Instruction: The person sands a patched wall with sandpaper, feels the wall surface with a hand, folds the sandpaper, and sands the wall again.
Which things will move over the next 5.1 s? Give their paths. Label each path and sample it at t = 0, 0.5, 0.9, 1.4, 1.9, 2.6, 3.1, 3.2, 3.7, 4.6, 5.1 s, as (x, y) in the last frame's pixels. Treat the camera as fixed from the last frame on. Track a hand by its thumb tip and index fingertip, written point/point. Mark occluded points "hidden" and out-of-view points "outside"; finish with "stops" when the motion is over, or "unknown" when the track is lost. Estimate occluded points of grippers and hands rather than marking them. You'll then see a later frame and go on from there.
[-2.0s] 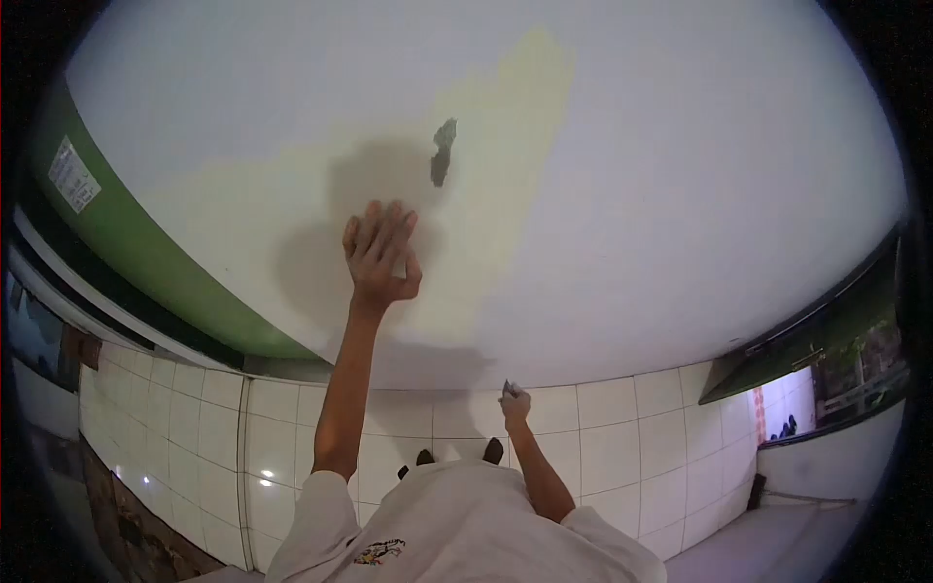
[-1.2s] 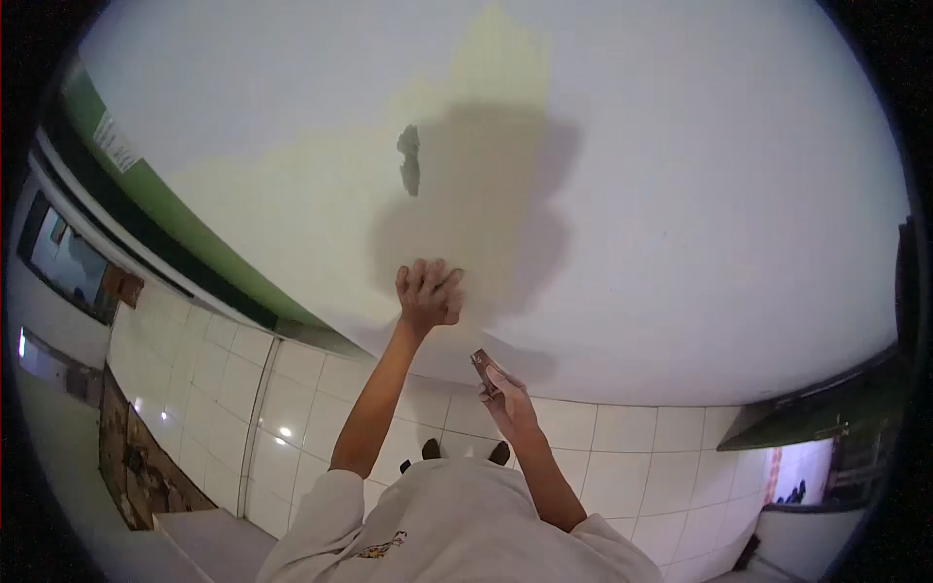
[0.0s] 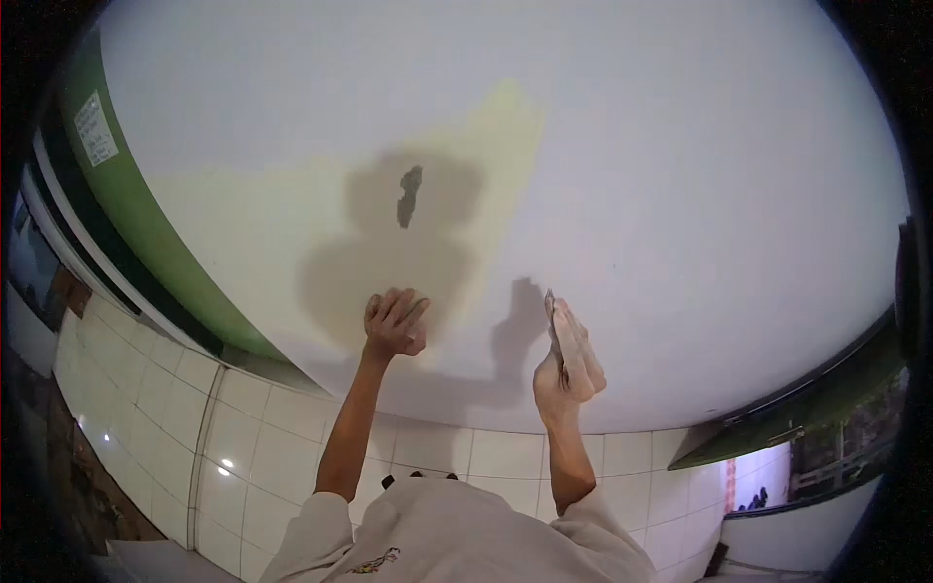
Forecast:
folded brown sandpaper: (551, 313) (544, 216) (525, 265) (516, 227) (561, 119) (519, 258) (567, 307) (572, 312) (562, 376) (538, 388) (540, 388)
left hand: (419, 326)/(425, 298) (414, 321)/(428, 302) (413, 325)/(426, 303) (410, 324)/(420, 298) (420, 326)/(425, 298) (421, 326)/(426, 302) (423, 328)/(430, 299) (421, 327)/(427, 298) (442, 347)/(439, 315) (526, 375)/(525, 375) (519, 379)/(521, 377)
right hand: (564, 329)/(556, 311) (545, 244)/(535, 215) (519, 282)/(516, 260) (505, 254)/(505, 223) (502, 181)/(544, 120) (490, 280)/(508, 252) (546, 304)/(565, 297) (556, 307)/(572, 297) (584, 377)/(560, 355) (554, 391)/(542, 383) (557, 383)/(543, 376)

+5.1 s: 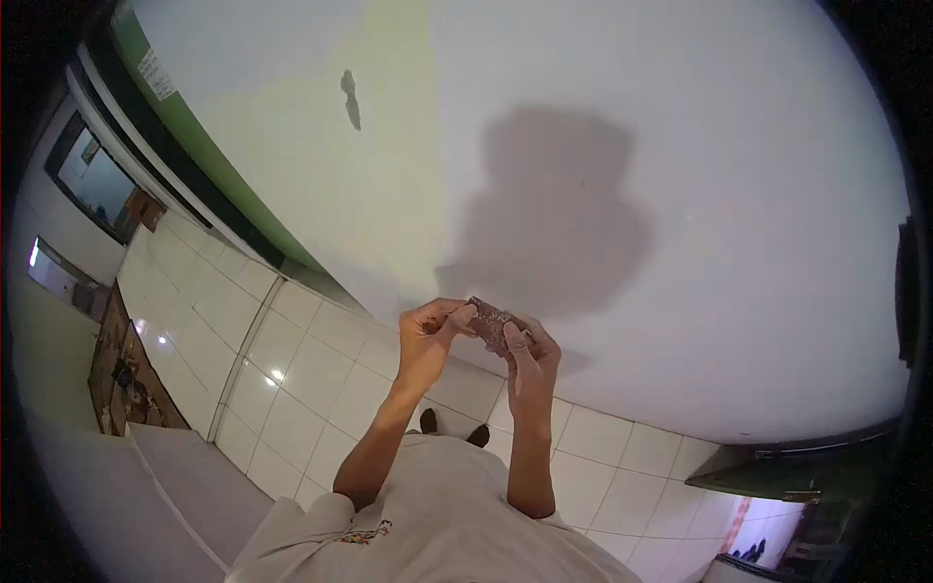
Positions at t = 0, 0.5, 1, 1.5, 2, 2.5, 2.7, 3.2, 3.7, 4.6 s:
folded brown sandpaper: (494, 326) (498, 322) (447, 308) (391, 296) (422, 281) (451, 300) (453, 302) (457, 302) (458, 309) (466, 298)
left hand: (470, 310)/(476, 309) (466, 306)/(470, 300) (424, 290)/(421, 280) (393, 277)/(393, 259) (405, 277)/(400, 267) (430, 302)/(426, 289) (441, 315)/(438, 300) (438, 308)/(440, 284) (438, 306)/(440, 300) (455, 289)/(442, 289)
right hand: (513, 326)/(504, 315) (500, 330)/(505, 310) (457, 317)/(453, 300) (400, 299)/(410, 283) (419, 292)/(434, 267) (440, 316)/(460, 287) (447, 319)/(468, 291) (463, 319)/(479, 298) (469, 321)/(483, 305) (461, 307)/(468, 284)

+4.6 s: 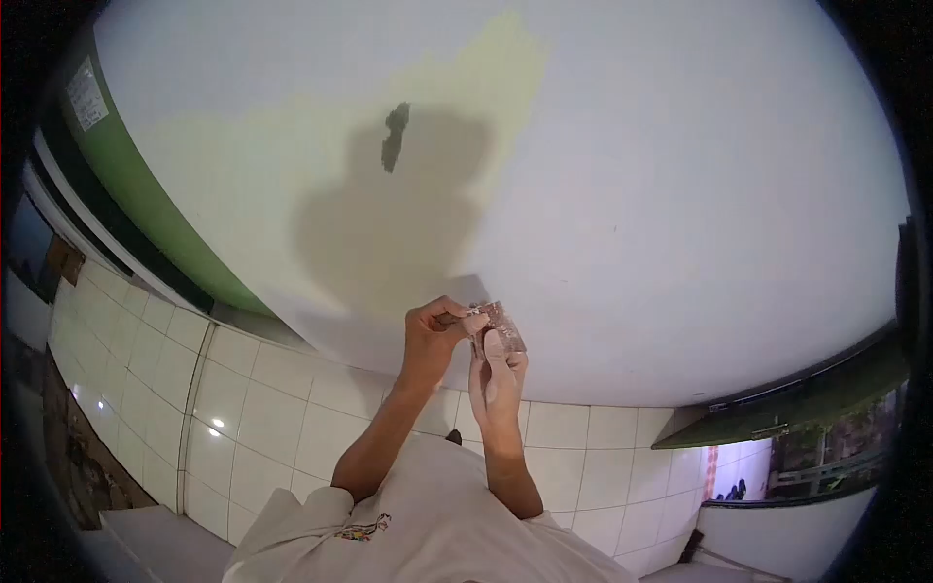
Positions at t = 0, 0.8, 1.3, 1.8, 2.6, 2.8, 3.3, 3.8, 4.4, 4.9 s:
folded brown sandpaper: (496, 326) (496, 317) (508, 316) (537, 316) (564, 228) (568, 234) (619, 192) (576, 87) outside (540, 203)
left hand: (483, 320)/(471, 322) (469, 336)/(464, 288) (458, 342)/(478, 337) (512, 362)/(522, 341) (439, 247)/(489, 221) (419, 217)/(448, 171) (385, 208)/(394, 168) (380, 204)/(395, 170) (376, 201)/(392, 167) (381, 206)/(392, 170)
right hand: (495, 336)/(490, 312) (497, 313)/(503, 298) (553, 334)/(520, 303) (520, 362)/(548, 318) (594, 245)/(579, 222) (602, 253)/(590, 220) (620, 231)/(636, 198) (570, 139)/(545, 85) (598, 41)/outside (539, 222)/(524, 192)

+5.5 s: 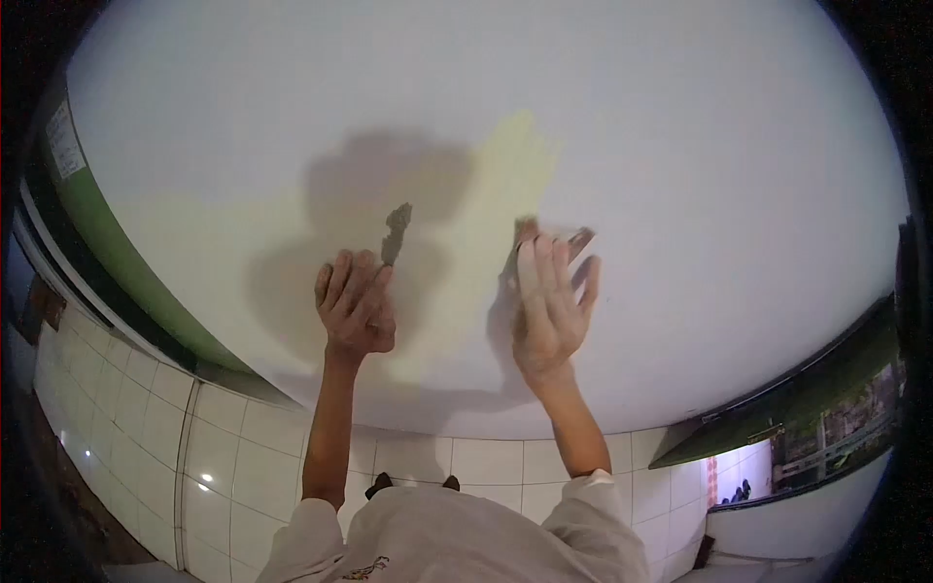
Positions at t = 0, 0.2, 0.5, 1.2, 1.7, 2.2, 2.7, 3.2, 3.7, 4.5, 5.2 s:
folded brown sandpaper: (551, 248) (508, 320) (595, 153) (531, 255) (531, 282) (557, 226) (531, 275) (588, 189) (531, 276) (562, 227) (574, 182)
right hand: (532, 281)/(527, 247) (506, 341)/(495, 317) (555, 210)/(570, 161) (473, 299)/(511, 250) (468, 326)/(505, 283) (478, 273)/(529, 218) (465, 321)/(505, 278) (466, 244)/(556, 188) (449, 314)/(507, 272) (475, 251)/(550, 197) (491, 211)/(557, 150)

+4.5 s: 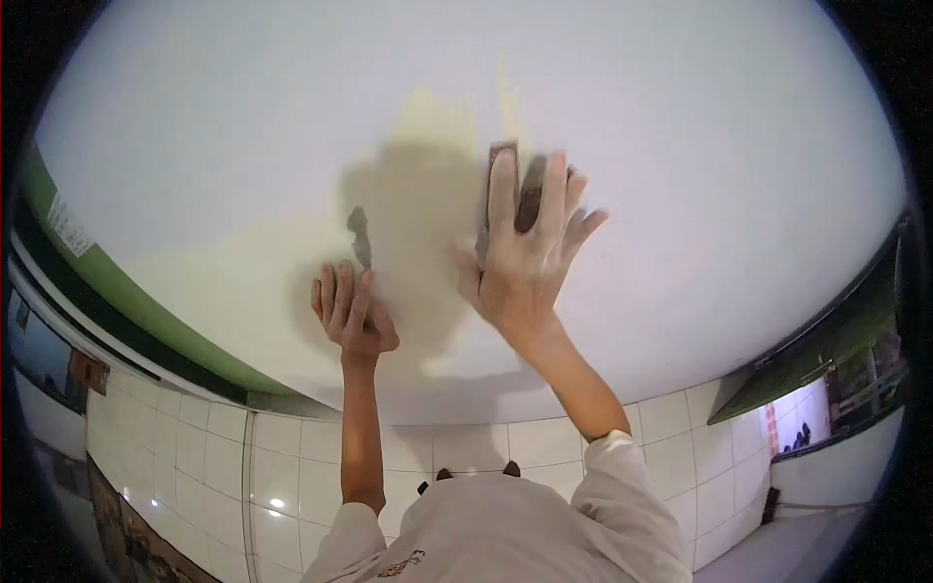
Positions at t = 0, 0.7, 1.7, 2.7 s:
folded brown sandpaper: (525, 189) (515, 139) (504, 159) (499, 257)
left hand: (374, 305)/(367, 269) (367, 308)/(360, 271) (356, 310)/(355, 275) (352, 310)/(352, 274)
right hand: (442, 235)/(501, 161) (435, 191)/(487, 111) (445, 200)/(476, 133) (451, 281)/(474, 235)

